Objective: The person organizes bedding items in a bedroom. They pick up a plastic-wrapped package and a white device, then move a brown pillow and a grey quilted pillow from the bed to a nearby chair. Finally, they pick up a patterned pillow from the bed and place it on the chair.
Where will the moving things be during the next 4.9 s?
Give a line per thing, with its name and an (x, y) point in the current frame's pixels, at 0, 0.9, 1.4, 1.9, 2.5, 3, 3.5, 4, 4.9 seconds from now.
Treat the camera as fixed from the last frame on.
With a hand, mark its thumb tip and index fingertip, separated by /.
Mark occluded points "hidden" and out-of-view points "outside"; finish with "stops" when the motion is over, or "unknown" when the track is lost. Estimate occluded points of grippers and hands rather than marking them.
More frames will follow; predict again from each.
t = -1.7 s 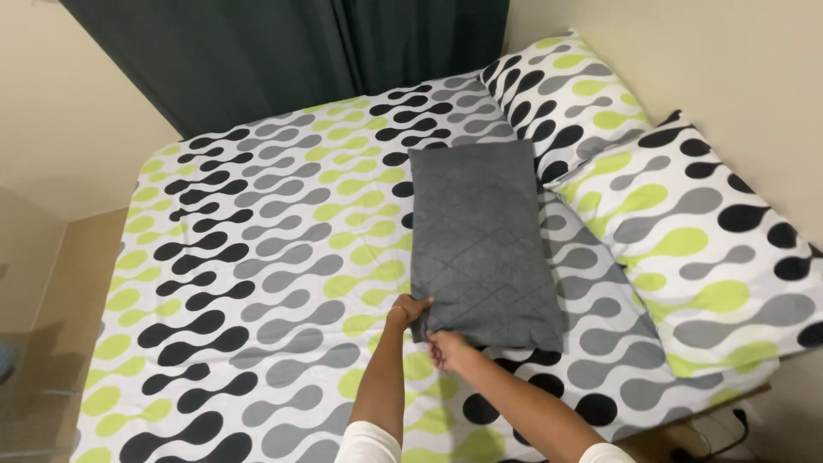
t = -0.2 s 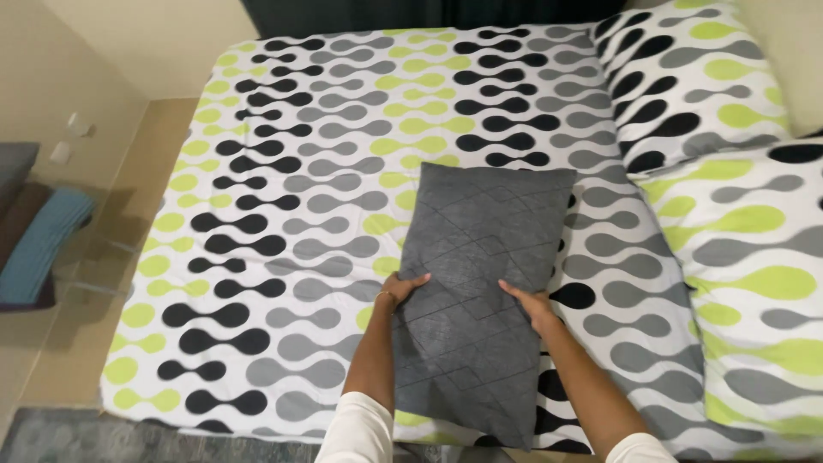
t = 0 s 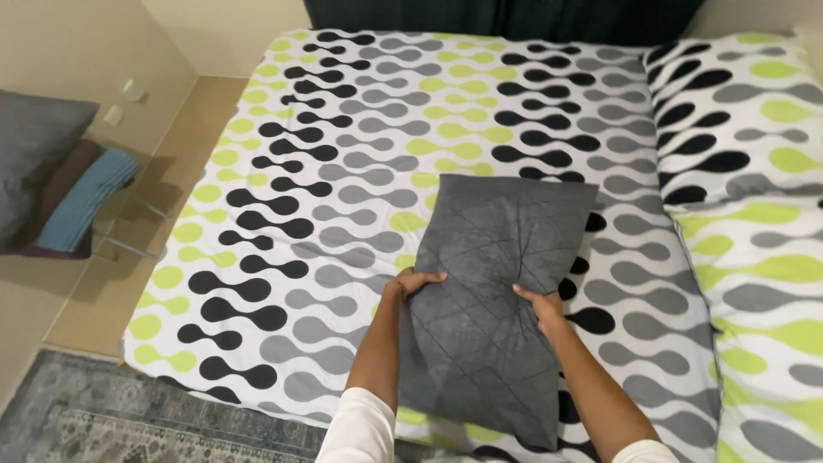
grey quilted pillow: (489, 302) (206, 352) (82, 363) outside outside outside outside outside outside
left hand: (445, 277)/(424, 275) (172, 340)/(174, 353) (44, 370)/(66, 383) outside outside outside outside outside outside
right hand: (506, 283)/(537, 283) (258, 309)/(283, 286) (150, 314)/(175, 292) (67, 274)/(95, 258) outside/(24, 218) outside/(15, 192) outside outside/(23, 165) outside

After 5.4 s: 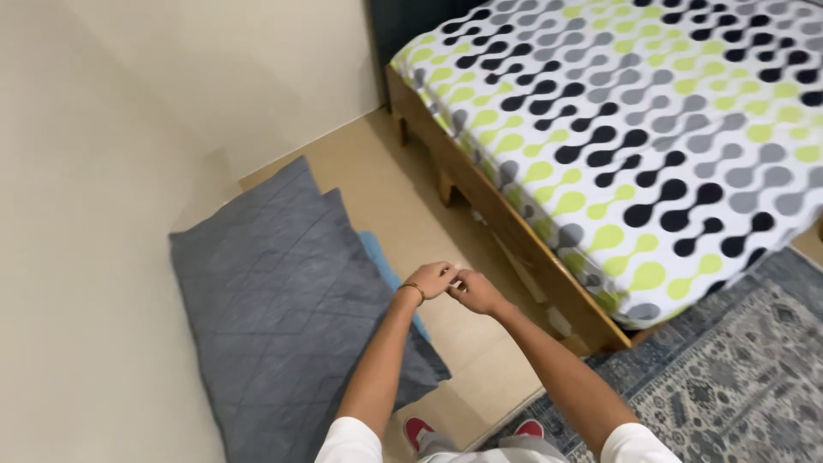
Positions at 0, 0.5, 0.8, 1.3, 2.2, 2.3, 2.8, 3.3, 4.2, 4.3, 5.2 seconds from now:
left hand: (457, 271)/(455, 274) (629, 277)/(618, 275) (716, 273)/(712, 273) (801, 210)/(799, 208) outside outside outside outside outside outside outside
right hand: (449, 290)/(450, 284) (630, 285)/(626, 271) (717, 283)/(716, 270) (815, 214)/(810, 205) outside outside outside outside outside outside outside

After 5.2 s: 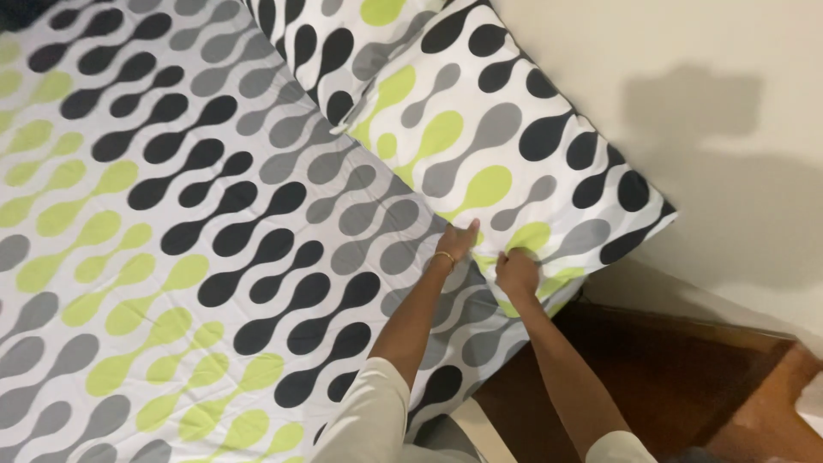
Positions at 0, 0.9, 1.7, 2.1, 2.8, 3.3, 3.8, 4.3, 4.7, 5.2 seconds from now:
green, black and grey patterned pillow: (508, 161) (415, 287) outside outside outside outside outside outside outside outside
left hand: (479, 221)/(452, 227) (339, 295)/(346, 291) outside outside outside outside outside outside outside outside
right hand: (501, 253)/(509, 263) (370, 356)/(378, 367) outside outside/(197, 453) outside/(243, 399) outside/(245, 427) outside outside outside outside

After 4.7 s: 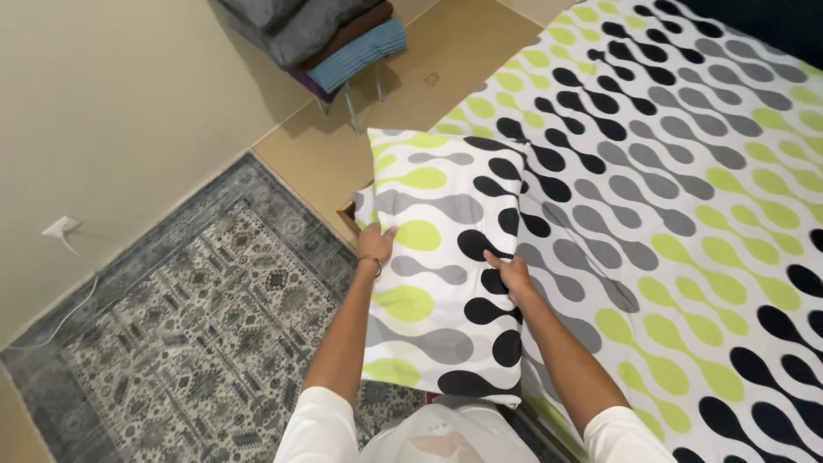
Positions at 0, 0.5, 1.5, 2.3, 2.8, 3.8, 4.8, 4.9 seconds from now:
green, black and grey patterned pillow: (446, 260) (409, 205) (307, 66) outside outside outside outside outside
left hand: (395, 228)/(380, 226) (362, 184)/(350, 187) (273, 33)/(271, 37) outside outside outside outside outside
right hand: (482, 253)/(490, 257) (431, 202)/(445, 205) (324, 62)/(336, 72) outside outside outside outside outside

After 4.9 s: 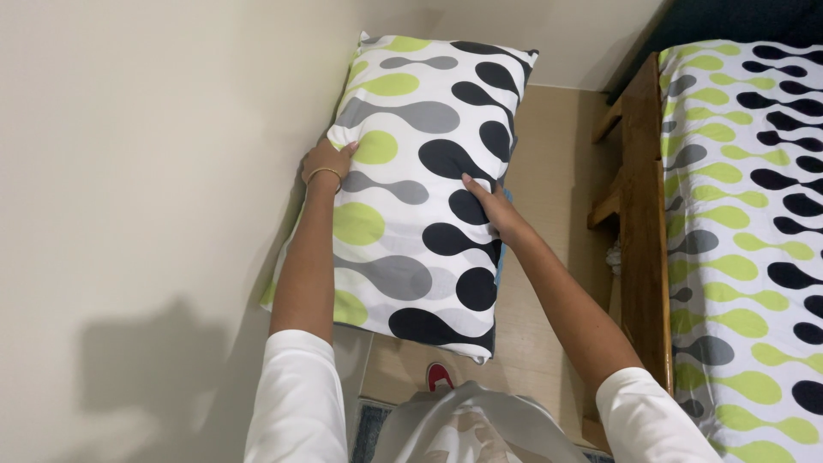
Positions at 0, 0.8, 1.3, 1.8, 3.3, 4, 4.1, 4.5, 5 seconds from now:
green, black and grey patterned pillow: (411, 193) (409, 191) (407, 205) (399, 216) hidden hidden hidden hidden hidden
left hand: (355, 144)/(333, 150) (331, 126)/(316, 134) (428, 142)/(414, 124) (557, 204)/(535, 190) outside outside outside outside outside
right hand: (454, 174)/(485, 183) (458, 176)/(467, 185) (472, 198)/(505, 181) (555, 270)/(560, 256) outside outside outside outside outside

